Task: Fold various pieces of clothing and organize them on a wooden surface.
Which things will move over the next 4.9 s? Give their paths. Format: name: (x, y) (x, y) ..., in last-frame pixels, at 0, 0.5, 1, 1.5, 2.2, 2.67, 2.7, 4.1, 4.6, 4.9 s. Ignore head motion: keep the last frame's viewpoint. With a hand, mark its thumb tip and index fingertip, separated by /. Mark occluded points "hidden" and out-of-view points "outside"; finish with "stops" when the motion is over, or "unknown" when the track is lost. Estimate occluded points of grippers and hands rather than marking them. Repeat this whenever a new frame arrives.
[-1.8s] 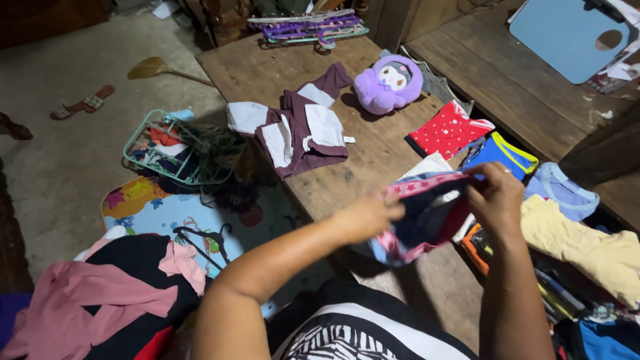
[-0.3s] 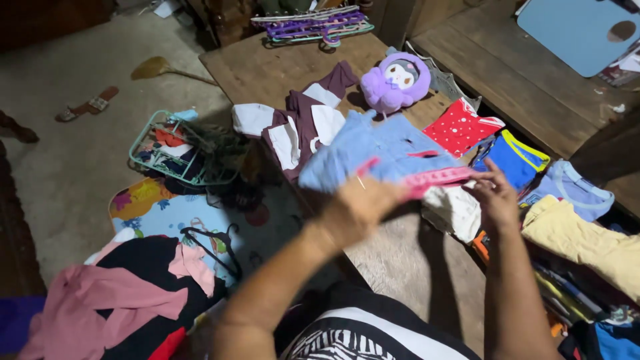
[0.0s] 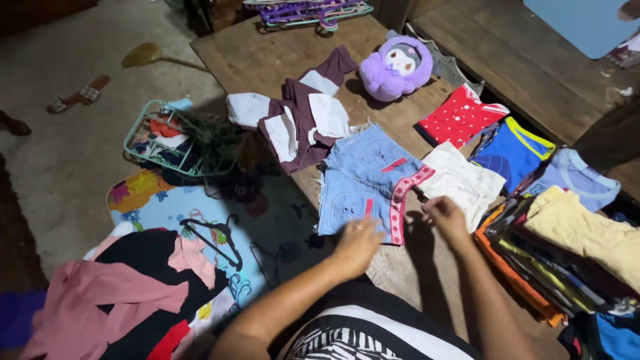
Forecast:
blue denim shorts with pink star waistband: (368, 187) (372, 191) (367, 207) (370, 209) (366, 208) (365, 209) (366, 209) (368, 201) (368, 207) (372, 221)
left hand: (374, 245)/(385, 234) (334, 237)/(327, 222) (335, 185)/(321, 175) (335, 175)/(321, 174) (344, 171)/(344, 155) (336, 183)/(324, 163) (336, 184)/(325, 165) (329, 167)/(322, 150) (366, 250)/(364, 232) (343, 220)/(345, 212)
right hand: (427, 207)/(429, 204) (393, 244)/(392, 230) (398, 217)/(407, 223) (401, 211)/(415, 208) (394, 214)/(416, 201) (394, 210)/(419, 200) (394, 211)/(418, 199) (369, 256)/(369, 241) (397, 227)/(400, 223) (402, 218)/(401, 205)

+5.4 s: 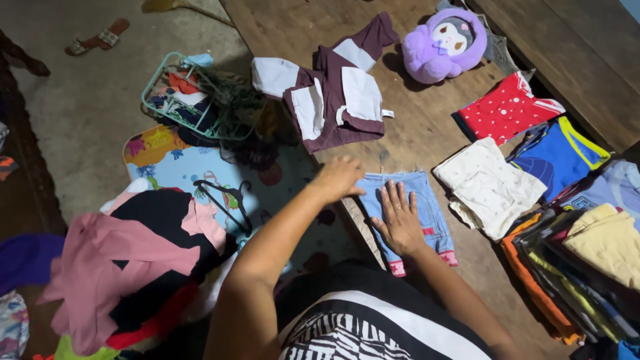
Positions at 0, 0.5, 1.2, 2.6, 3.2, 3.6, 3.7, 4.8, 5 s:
blue denim shorts with pink star waistband: (407, 220) (405, 223) (402, 223) (392, 227) (396, 234) (399, 233) (399, 232) (420, 213) (419, 214)
left hand: (362, 195)/(360, 179) (356, 204)/(356, 185) (367, 193)/(356, 198) (373, 181)/(361, 172) (384, 205)/(394, 194) (365, 217)/(384, 206) (355, 225)/(382, 209) (393, 197)/(386, 189) (390, 197)/(386, 176)
right hand: (372, 219)/(384, 188) (371, 217)/(374, 191) (374, 207)/(386, 182) (391, 211)/(388, 195) (425, 212)/(419, 187) (403, 225)/(398, 200) (415, 230)/(399, 203) (441, 224)/(465, 214) (435, 223)/(459, 217)

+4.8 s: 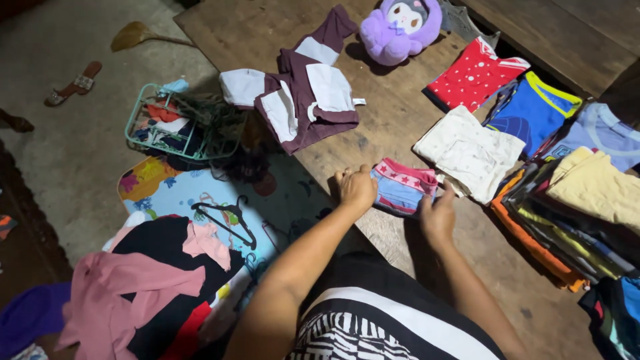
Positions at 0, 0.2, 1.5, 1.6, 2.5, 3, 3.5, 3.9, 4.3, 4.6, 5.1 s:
blue denim shorts with pink star waistband: (403, 189) (402, 190) (482, 148) (482, 150) (471, 151) stops
maroon pants with white patches: (298, 90) (298, 90) (298, 90) (298, 90) (305, 99) (360, 138) (382, 157) (396, 183) (394, 186) (408, 200) (406, 218)
left hand: (375, 179)/(366, 173) (372, 180)/(364, 160) (463, 144)/(475, 135) (463, 145)/(475, 134) (312, 135)/(308, 128) (360, 159)/(354, 147) (402, 208)/(400, 170) (388, 189)/(402, 175) (388, 184)/(391, 178) (413, 204)/(419, 193) (413, 202)/(426, 204)
right hand: (426, 195)/(448, 181) (420, 196)/(442, 185) (479, 161)/(493, 141) (475, 165)/(496, 144) (337, 147)/(338, 145) (367, 169)/(367, 173) (417, 172)/(409, 159) (418, 174)/(410, 169) (424, 178)/(415, 173) (435, 182)/(423, 177) (419, 220)/(409, 221)

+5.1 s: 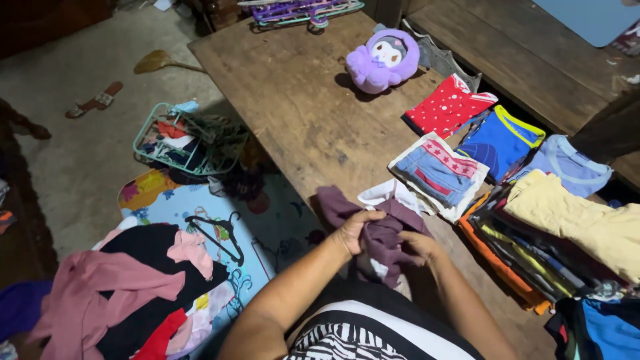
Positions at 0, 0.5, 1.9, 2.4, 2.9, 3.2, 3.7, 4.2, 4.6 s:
maroon pants with white patches: (382, 232) (382, 222) (379, 227) (387, 205) (403, 204) (407, 206) (392, 226) (357, 193) (326, 165)
left hand: (383, 212)/(396, 216) (373, 203)/(382, 193) (390, 226)/(397, 206) (406, 229)/(419, 208) (427, 234)/(431, 208) (425, 239)/(423, 225) (393, 186)/(379, 187) (335, 134)/(328, 137) (312, 91)/(301, 93)
right hand: (397, 237)/(387, 238) (412, 227)/(410, 224) (414, 207)/(402, 206) (398, 226)/(403, 207) (395, 200)/(403, 181) (391, 212)/(394, 199) (380, 226)/(377, 221) (395, 233)/(384, 219) (518, 263)/(515, 255)

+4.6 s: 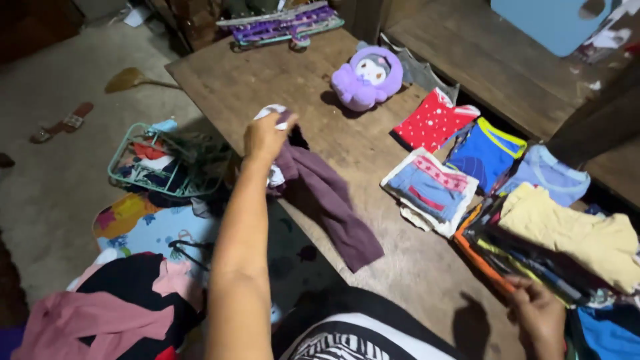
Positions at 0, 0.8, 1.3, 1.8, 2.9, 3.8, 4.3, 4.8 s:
maroon pants with white patches: (315, 190) (360, 203) (367, 223) (380, 244) (380, 241) (373, 227) (363, 221) (363, 220)
left hand: (297, 117)/(285, 118) (354, 197)/(341, 190) (363, 196)/(360, 180) (362, 205)/(368, 197) (372, 219)/(373, 215) (376, 224)/(368, 204) (367, 233)/(364, 218) (352, 224)/(355, 212)
right hand: (510, 278)/(507, 269) (369, 276)/(361, 269) (391, 249)/(408, 222) (400, 238)/(397, 210) (400, 237)/(397, 210) (369, 218)/(368, 212) (366, 217)/(364, 212) (370, 213)/(363, 213)

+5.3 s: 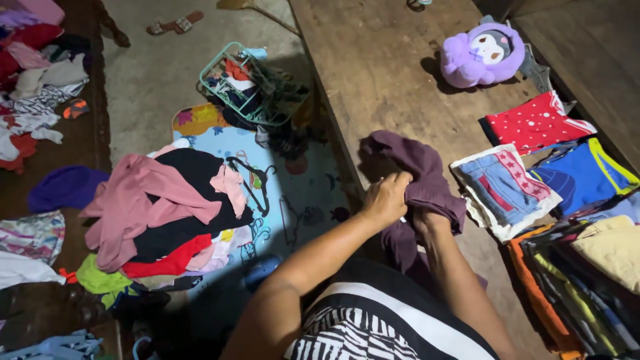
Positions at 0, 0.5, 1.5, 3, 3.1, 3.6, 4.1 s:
maroon pants with white patches: (420, 192) (425, 212) (450, 216) (471, 226) (471, 226) (463, 238) (433, 231)
left hand: (402, 198)/(409, 180) (422, 200)/(430, 189) (440, 221)/(452, 206) (458, 254)/(466, 238) (460, 255)/(472, 238) (475, 269)/(462, 244) (429, 177)/(413, 178)
right hand: (418, 190)/(414, 194) (438, 180)/(426, 180) (437, 203)/(445, 197) (452, 247)/(459, 227) (453, 249)/(459, 230) (422, 214)/(424, 199) (438, 234)/(440, 223)

